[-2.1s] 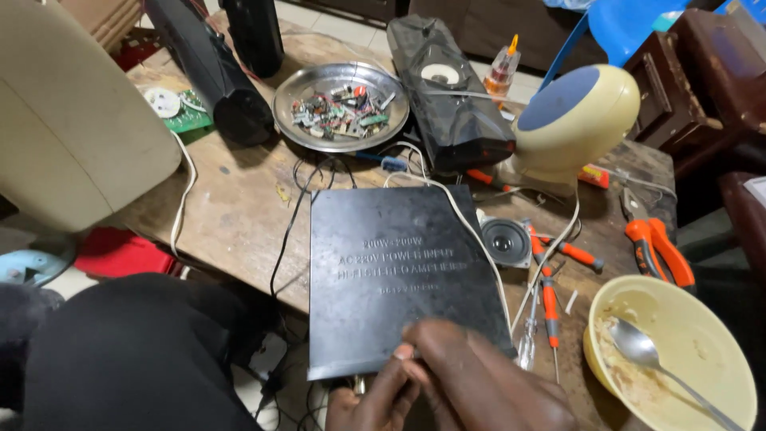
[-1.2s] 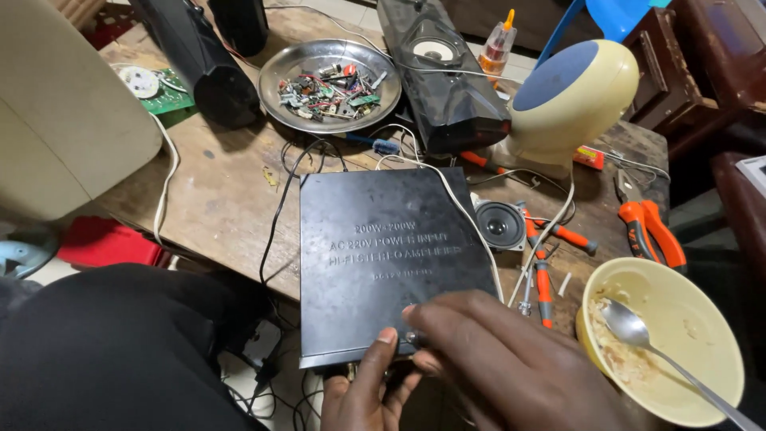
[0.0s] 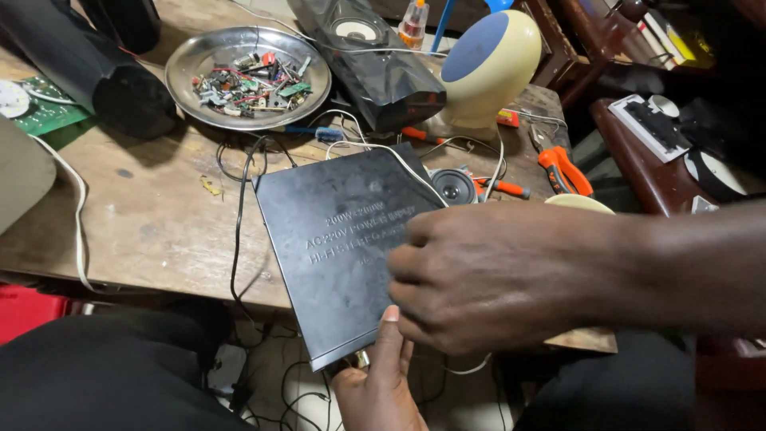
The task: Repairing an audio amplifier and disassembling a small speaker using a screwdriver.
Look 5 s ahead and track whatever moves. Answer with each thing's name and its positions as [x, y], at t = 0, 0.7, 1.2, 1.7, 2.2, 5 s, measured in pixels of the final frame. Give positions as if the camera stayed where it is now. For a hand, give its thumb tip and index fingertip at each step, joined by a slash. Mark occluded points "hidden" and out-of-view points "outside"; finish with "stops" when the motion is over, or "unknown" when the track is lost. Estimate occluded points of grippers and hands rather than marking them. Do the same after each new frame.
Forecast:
black stereo amplifier: [357, 245] [356, 247] [360, 247] [364, 249] [363, 248] [384, 255]
left hand: [400, 305]/[413, 323] [392, 305]/[406, 322] [390, 307]/[405, 325] [395, 317]/[410, 334] [385, 312]/[398, 324] [319, 225]/[280, 190]
right hand: [442, 319]/[468, 315] [442, 336]/[461, 335] [443, 332]/[458, 334] [427, 345]/[441, 350] [366, 300]/[366, 304] [446, 342]/[455, 327]

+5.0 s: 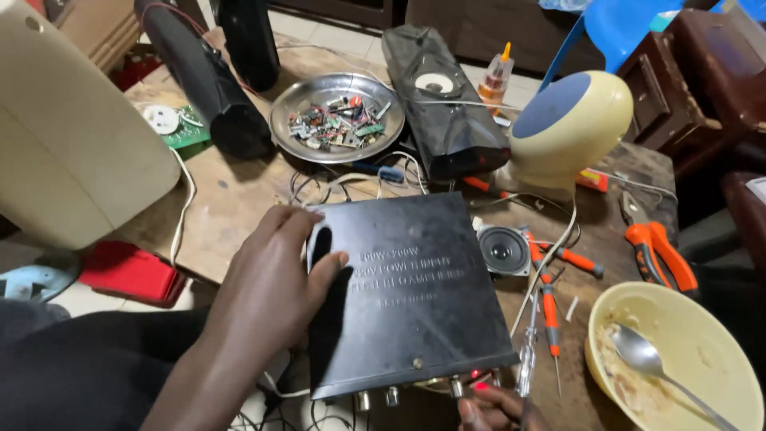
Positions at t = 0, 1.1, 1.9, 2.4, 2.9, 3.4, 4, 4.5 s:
black stereo amplifier: [407, 293] [398, 291] [400, 277] [406, 288] [402, 289] [402, 290] [396, 291] [384, 279]
black-handled screwdriver: hidden [543, 353] [483, 281] [477, 307] [475, 296] stops
left hand: [340, 253]/[316, 214] [382, 204]/[385, 186] [435, 202]/[434, 179] [445, 217]/[452, 184] [444, 213]/[455, 181] [442, 210]/[457, 187] [438, 209]/[462, 197] [411, 183]/[431, 171]
right hand: [462, 404]/[477, 389] [513, 329]/[535, 318] [471, 286]/[472, 260] [467, 301]/[468, 278] [467, 290]/[463, 272] [473, 280]/[468, 266] stops

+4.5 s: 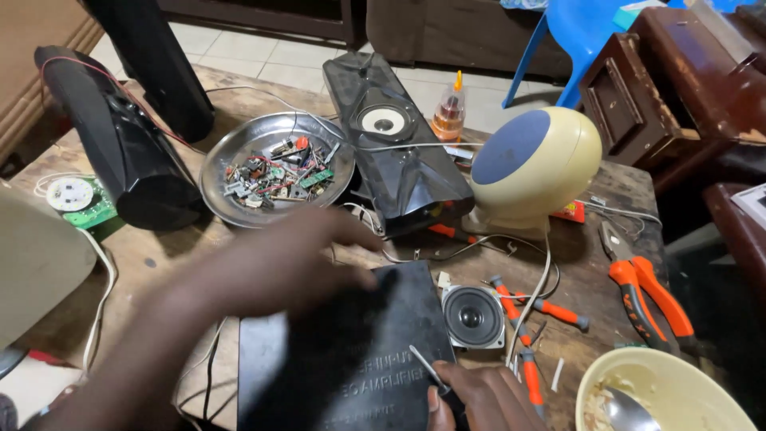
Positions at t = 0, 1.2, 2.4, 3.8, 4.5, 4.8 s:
black stereo amplifier: [347, 365] [347, 365] [347, 365] [355, 396] [350, 389] [351, 386]
black-handled screwdriver: [448, 394] [449, 391] [446, 393] [493, 420] [486, 403] [489, 398]
left hand: [358, 270]/[384, 246] [258, 178]/[279, 168] [272, 172]/[282, 176] [251, 311]/[262, 301] [252, 324]/[232, 329] [264, 325]/[230, 369]
right hand: [438, 385]/[435, 362] [439, 389]/[435, 361] [436, 393]/[431, 365] [461, 413]/[463, 401] [457, 398]/[457, 383] [458, 400]/[456, 389]

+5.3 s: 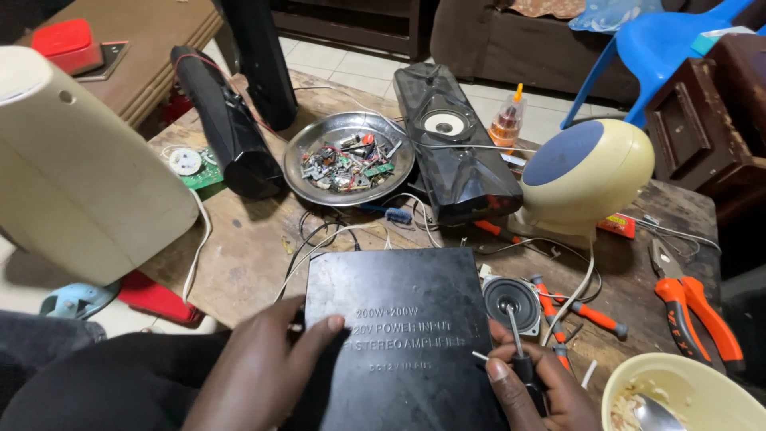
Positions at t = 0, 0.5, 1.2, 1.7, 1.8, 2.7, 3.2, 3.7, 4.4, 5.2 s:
black stereo amplifier: [395, 345] [396, 352] [389, 387] [406, 377] [410, 365] [409, 374] [405, 396] [397, 406] [395, 393] [386, 360]
black-handled screwdriver: [523, 365] [519, 361] [594, 417] [634, 388] [647, 380] [691, 418] [678, 408] [659, 425] [571, 372] [528, 373]
long silver screw: [480, 356] [474, 356] [533, 385] [576, 347] [585, 334] [622, 366] [608, 355] [586, 374] [522, 356] [486, 365]
left hand: [340, 317]/[317, 309] [318, 382]/[309, 352] [273, 345]/[287, 356] [332, 355]/[294, 327] [350, 366]/[303, 323] [318, 404]/[283, 304] [322, 405]/[280, 323] outside/[279, 367] outside outside/[327, 371]
right hand: [493, 360]/[490, 357] [492, 364]/[488, 368] [547, 400]/[539, 399] [572, 361]/[571, 349] [581, 350]/[580, 337] [640, 402]/[637, 386] [632, 382]/[629, 364] [613, 406]/[614, 387] [541, 363]/[542, 375] [501, 366]/[498, 376]

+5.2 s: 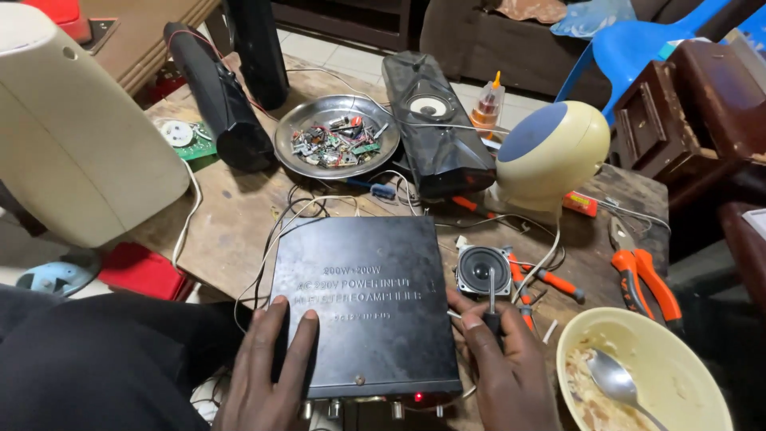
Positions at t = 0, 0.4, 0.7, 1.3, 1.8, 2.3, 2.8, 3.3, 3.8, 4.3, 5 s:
black stereo amplifier: [365, 305] [360, 305] [358, 306] [369, 263] stops
black-handled screwdriver: [492, 321] [495, 321] [498, 320] [506, 310] [509, 320] [507, 311] [491, 298] [475, 302] [466, 301] [466, 300] [471, 316]
long silver screw: [455, 315] [457, 312] [462, 310] [473, 304] [481, 299] [471, 273] [456, 253] [449, 257] hidden hidden hidden
left hand: [282, 396]/[310, 317] [330, 385]/[311, 315] [361, 370]/[370, 311] [465, 279]/[485, 286] [466, 286]/[480, 283] [451, 269]/[473, 277] [446, 257]/[452, 254] [426, 256]/[443, 253] [422, 274]/[438, 277] [433, 274]/[435, 279] [430, 281]/[432, 280]
right hand: [469, 315]/[466, 325] [474, 314]/[467, 317] [475, 313]/[468, 316] [481, 300]/[481, 297] [482, 302]/[481, 298] [480, 299]/[482, 294] [475, 297]/[487, 270] [459, 297]/[468, 272] [456, 300]/[460, 275] [473, 296]/[462, 285] [455, 308]/[462, 291]

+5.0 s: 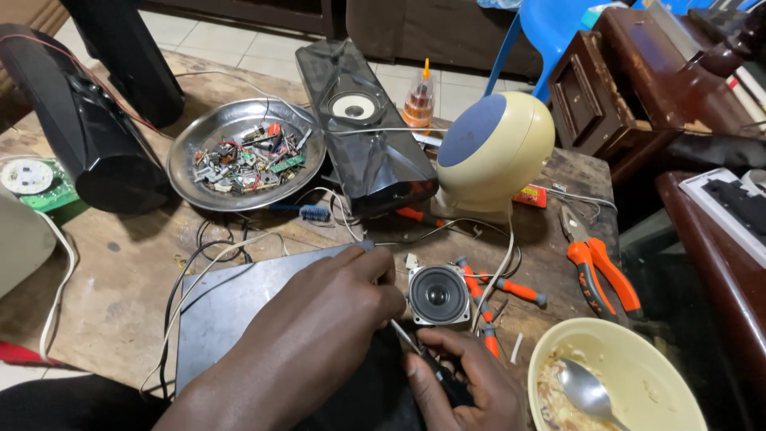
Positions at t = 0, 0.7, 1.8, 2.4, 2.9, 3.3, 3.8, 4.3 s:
black-handled screwdriver: [433, 365] [431, 365] [431, 366] [431, 365] [428, 363] [429, 357] [428, 355] [432, 341]
left hand: [380, 331]/[383, 327] [388, 325]/[386, 319] [385, 328]/[387, 328] [385, 328]/[389, 326] [384, 326]/[391, 330] [379, 321]/[385, 322] [362, 312]/[372, 315] [370, 298]/[368, 300]
right hand: [413, 358]/[420, 334] [408, 358]/[414, 339] [406, 357]/[410, 339] [407, 357]/[412, 339] [409, 355]/[410, 341] [409, 353]/[410, 336] [407, 351]/[415, 333] [444, 339]/[428, 325]

